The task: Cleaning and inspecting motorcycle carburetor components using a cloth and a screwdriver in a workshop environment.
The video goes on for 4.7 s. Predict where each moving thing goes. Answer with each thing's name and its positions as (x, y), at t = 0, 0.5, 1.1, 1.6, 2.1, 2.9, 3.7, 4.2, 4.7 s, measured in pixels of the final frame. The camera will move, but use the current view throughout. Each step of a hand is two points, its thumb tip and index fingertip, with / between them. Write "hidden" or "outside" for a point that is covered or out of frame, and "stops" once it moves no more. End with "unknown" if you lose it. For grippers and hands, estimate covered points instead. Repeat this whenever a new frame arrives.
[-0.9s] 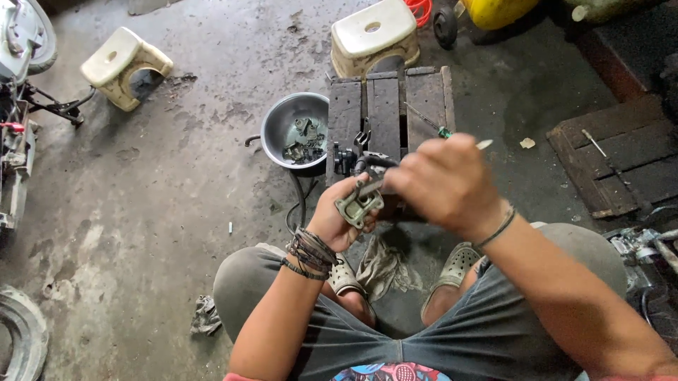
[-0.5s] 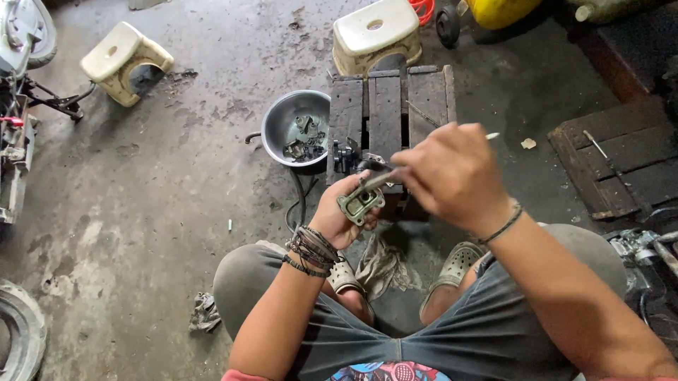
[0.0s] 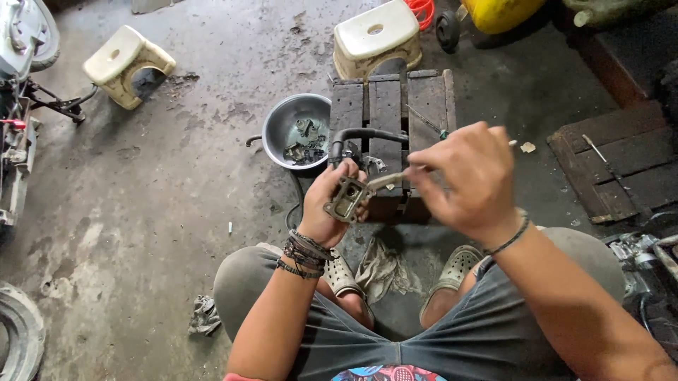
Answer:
metal carburetor with black hose: (349, 196) (361, 198) (366, 196) (370, 185) stops
white toothbrush: (394, 178) (377, 193) (388, 189) (389, 179) (378, 197) (399, 163) (384, 192) (392, 173) (381, 195)
left hand: (342, 163)/(348, 180) (353, 172)/(364, 184) (360, 171)/(361, 176) (354, 168)/(360, 173) (349, 167)/(356, 172) (352, 165)/(360, 172) stops
right hand: (411, 166)/(413, 155) (390, 177)/(386, 174) (399, 175)/(402, 171) (402, 168)/(405, 161) (389, 186)/(388, 178) (413, 155)/(415, 144) (394, 181)/(394, 172) (405, 163)/(406, 151) (392, 183)/(394, 174)

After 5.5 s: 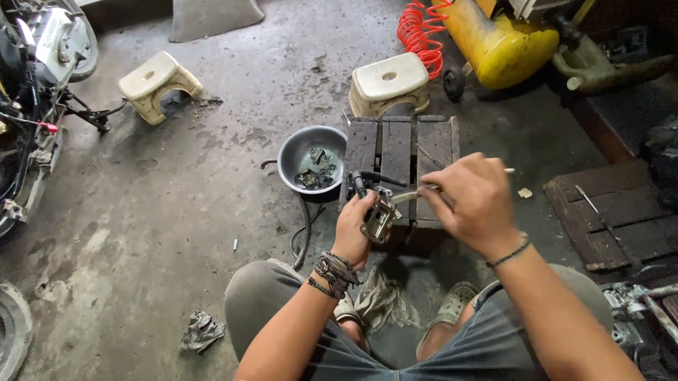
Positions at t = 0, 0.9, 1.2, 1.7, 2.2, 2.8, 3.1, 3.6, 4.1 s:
metal carburetor with black hose: (379, 215) (384, 226) (385, 226) (382, 226) (383, 228) (380, 225) (380, 226) (383, 228) (386, 229)
white toothbrush: (411, 195) (396, 219) (395, 222) (416, 193) (395, 223) (418, 199) (412, 204) (395, 229) (400, 221)
left hand: (377, 198)/(382, 202) (385, 200)/(388, 213) (385, 201)/(390, 210) (383, 203)/(388, 213) (382, 202)/(387, 211) (382, 201)/(385, 213) (382, 202)/(386, 213) (381, 201)/(386, 211) (388, 202)/(392, 213)
right hand: (422, 188)/(423, 179) (407, 208)/(408, 203) (404, 210)/(406, 204) (427, 186)/(431, 178) (403, 210)/(404, 203) (430, 187)/(434, 181) (423, 193)/(425, 185) (403, 217)/(404, 208) (409, 208)/(412, 198)

